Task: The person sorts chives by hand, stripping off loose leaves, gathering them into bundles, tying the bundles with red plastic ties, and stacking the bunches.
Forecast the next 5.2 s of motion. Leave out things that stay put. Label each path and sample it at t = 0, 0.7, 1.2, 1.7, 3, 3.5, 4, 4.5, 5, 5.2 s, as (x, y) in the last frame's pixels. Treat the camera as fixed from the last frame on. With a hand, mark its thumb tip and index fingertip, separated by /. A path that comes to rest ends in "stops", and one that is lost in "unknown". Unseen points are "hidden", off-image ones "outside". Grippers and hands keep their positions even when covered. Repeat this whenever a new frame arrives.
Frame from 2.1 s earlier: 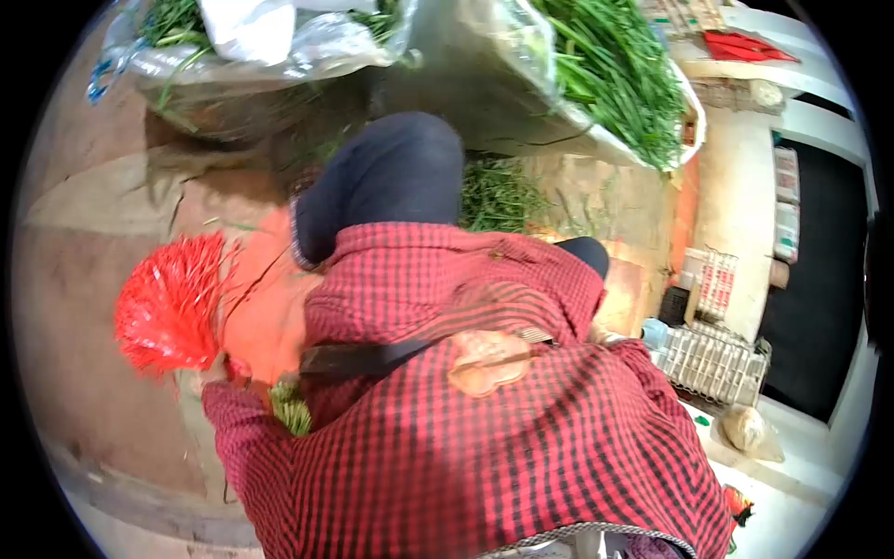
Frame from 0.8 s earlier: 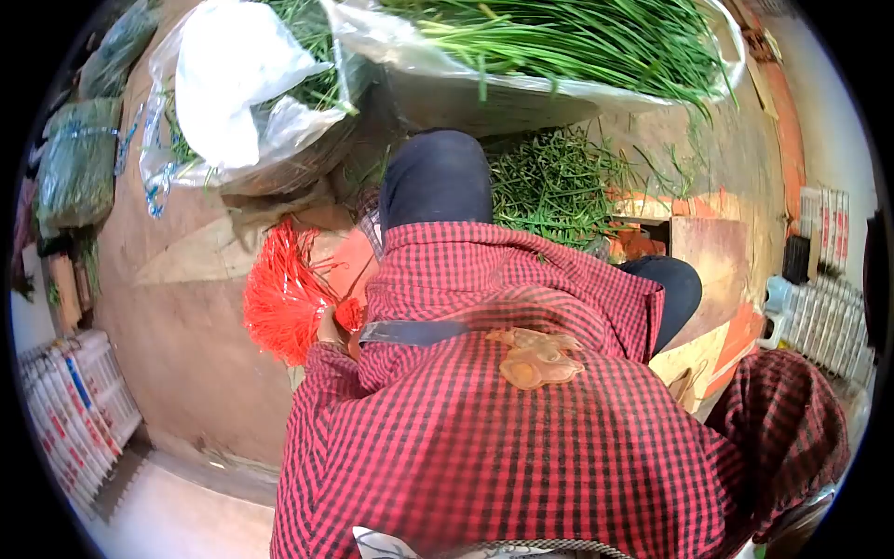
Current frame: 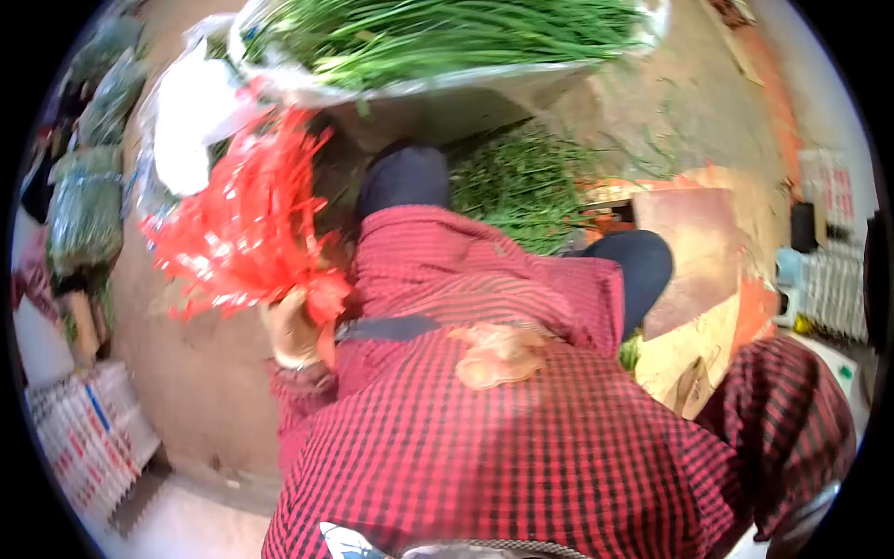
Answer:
bundle of red plastic ties: (254, 224) (645, 236) (696, 228) (684, 274) (635, 336) hidden hidden hidden hidden hidden
single red plastic tie: hidden hidden (681, 181) (741, 169) (680, 244) stops
bunch of green chives: hidden hidden hidden hidden hidden hidden outside (352, 1) outside (347, 0)
left hand: (300, 293)/(303, 259) (608, 321)/(610, 313) (691, 200)/(679, 201) (748, 177)/(739, 178) (658, 194)/(681, 184) (332, 25)/outside (295, 94)/(268, 57) (287, 90)/(260, 57) (212, 98)/(199, 75) (238, 38)/(271, 10)
right hand: (628, 386)/(625, 318) (659, 285)/(637, 246) (668, 295)/(672, 254) (675, 336)/(678, 303) (646, 345)/(646, 342) (634, 77)/(644, 39) (316, 40)/outside (325, 36)/outside outside (350, 28)/outside

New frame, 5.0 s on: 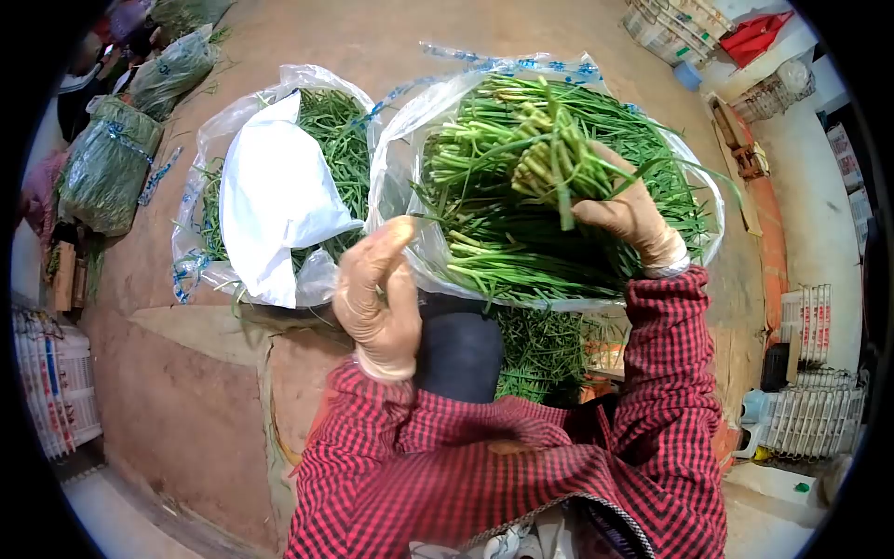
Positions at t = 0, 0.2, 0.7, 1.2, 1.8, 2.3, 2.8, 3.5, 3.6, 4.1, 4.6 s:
bunch of green chives: (573, 175) (534, 198) (560, 186) (781, 238) (709, 392) (606, 440) (590, 395) (579, 387) (566, 389) (604, 420) (537, 425)
left hand: (395, 257)/(393, 221) (432, 186)/(461, 160) (478, 142)/(492, 123) (495, 167)/(466, 129) (707, 462)/(730, 398) (605, 407)/(608, 420) (603, 438)/(612, 425) (591, 369)/(599, 383) (580, 393)/(581, 397) (575, 459)/(580, 448) (504, 489)/(511, 467)
right hand: (573, 210)/(567, 152) (533, 239)/(536, 172) (557, 195)/(551, 153) (845, 275)/(843, 249) (698, 430)/(720, 387) (606, 461)/(603, 445) (579, 385)/(585, 379) (585, 420)/(596, 404) (560, 428)/(574, 417) (670, 395)/(655, 373) (601, 380)/(600, 367)

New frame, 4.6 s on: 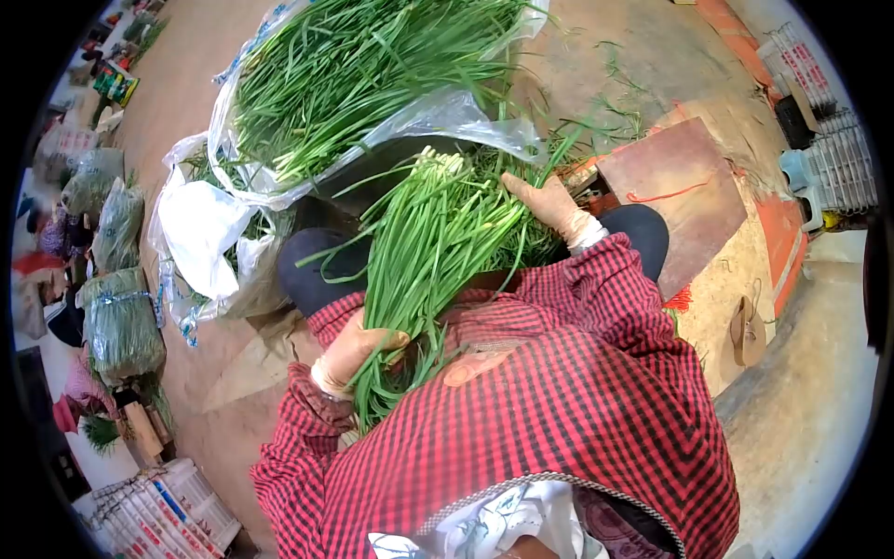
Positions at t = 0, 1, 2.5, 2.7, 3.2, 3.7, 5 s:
bunch of green chives: (422, 259) (382, 296) (404, 283) (404, 277) (416, 275) (371, 280) (404, 324)
left hand: (404, 338)/(413, 314) (381, 372)/(383, 348) (399, 358)/(401, 325) (394, 356)/(395, 318) (388, 349)/(394, 306) (321, 343)/(337, 280) (361, 373)/(376, 325)
right hand: (500, 185)/(512, 176) (432, 242)/(445, 254) (458, 229)/(460, 208) (460, 221)/(464, 225) (458, 247)/(459, 225) (540, 216)/(539, 182) (441, 310)/(452, 301)

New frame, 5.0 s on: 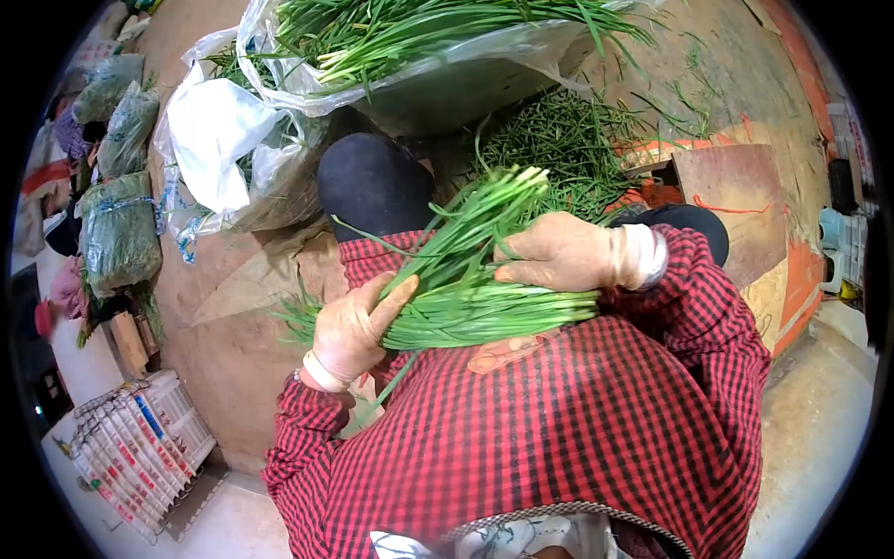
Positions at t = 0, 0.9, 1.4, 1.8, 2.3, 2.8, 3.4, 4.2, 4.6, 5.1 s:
bunch of green chives: (447, 279) (449, 294) (445, 297) (423, 263) (426, 275) (425, 254) (449, 250) (454, 245) (472, 242) (494, 129)
left hand: (384, 326)/(417, 277) (379, 349)/(403, 300) (372, 337)/(377, 278) (365, 339)/(381, 305) (380, 356)/(396, 333) (388, 346)/(408, 323) (421, 354)/(438, 312) (424, 350)/(438, 307) (426, 346)/(442, 306) (470, 269)/(470, 221)
right hand: (502, 278)/(509, 266) (584, 189)/(581, 132) (494, 221)/(484, 253) (541, 251)/(533, 219) (641, 175)/(643, 152) (560, 151)/(551, 157) (517, 148)/(513, 148) (510, 181)/(501, 181) (577, 159)/(567, 147) (615, 247)/(563, 182)

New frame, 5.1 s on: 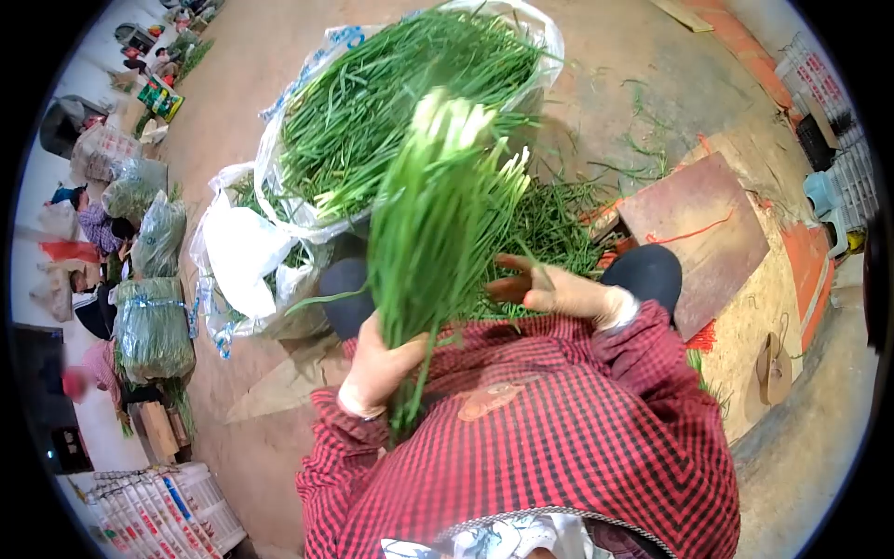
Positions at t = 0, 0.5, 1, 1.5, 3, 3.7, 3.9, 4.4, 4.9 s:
bunch of green chives: (426, 238) (590, 195) (599, 226) (586, 244) (486, 267) (481, 302) (479, 306) (488, 311) (493, 308)
left hand: (425, 336)/(423, 304) (560, 294)/(543, 214) (486, 157)/(517, 143) (411, 176)/(413, 164) (457, 232)/(480, 200) (431, 231)/(464, 189) (446, 235)/(470, 197) (453, 221)/(471, 198) (459, 233)/(483, 207)
right hand: (529, 298)/(501, 263) (575, 217)/(558, 201) (614, 282)/(584, 254) (603, 302)/(574, 276) (498, 320)/(525, 236) (472, 262)/(458, 234) (475, 262)/(466, 244) (463, 262)/(464, 238) (456, 223)/(442, 154)

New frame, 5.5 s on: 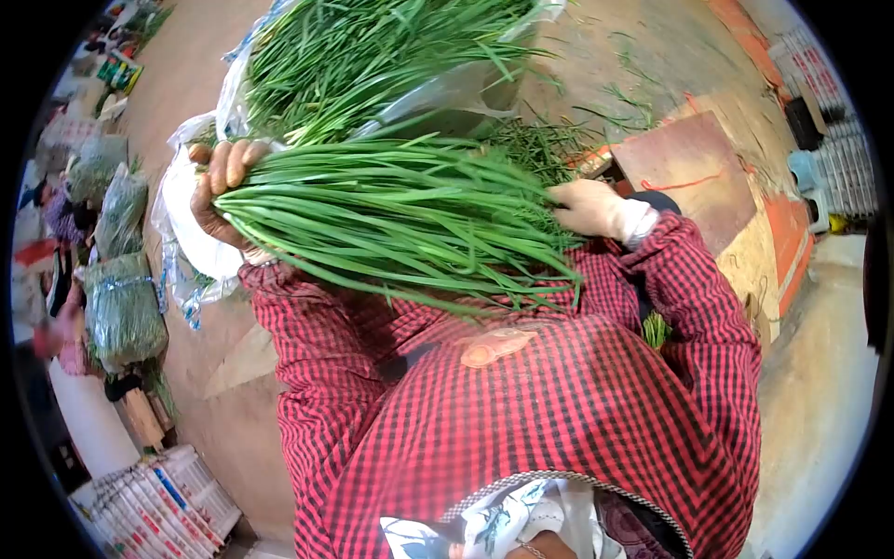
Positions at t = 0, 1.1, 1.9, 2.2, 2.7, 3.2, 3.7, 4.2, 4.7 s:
bunch of green chives: (391, 217) (378, 256) (439, 189) (652, 91) (720, 176) (672, 185) hidden hidden hidden
handful of green chives: hidden hidden hidden hidden hidden hidden (297, 3) (279, 22) (259, 55)
left hand: (197, 187)/(192, 154) (167, 264)/(146, 241) (378, 101)/(384, 40) (739, 103)/outside (445, 115)/(450, 106) (217, 158)/(214, 151) (212, 87)/(211, 91) (203, 90)/(205, 89) (195, 96)/(197, 93)
right hand: (557, 217)/(547, 200) (526, 196)/(509, 174) (543, 222)/(528, 84) (591, 136)/(643, 44) (708, 166)/(721, 141) (620, 56)/(633, 26) (263, 41)/(282, 10) (250, 56)/(271, 36) (231, 113)/(239, 83)

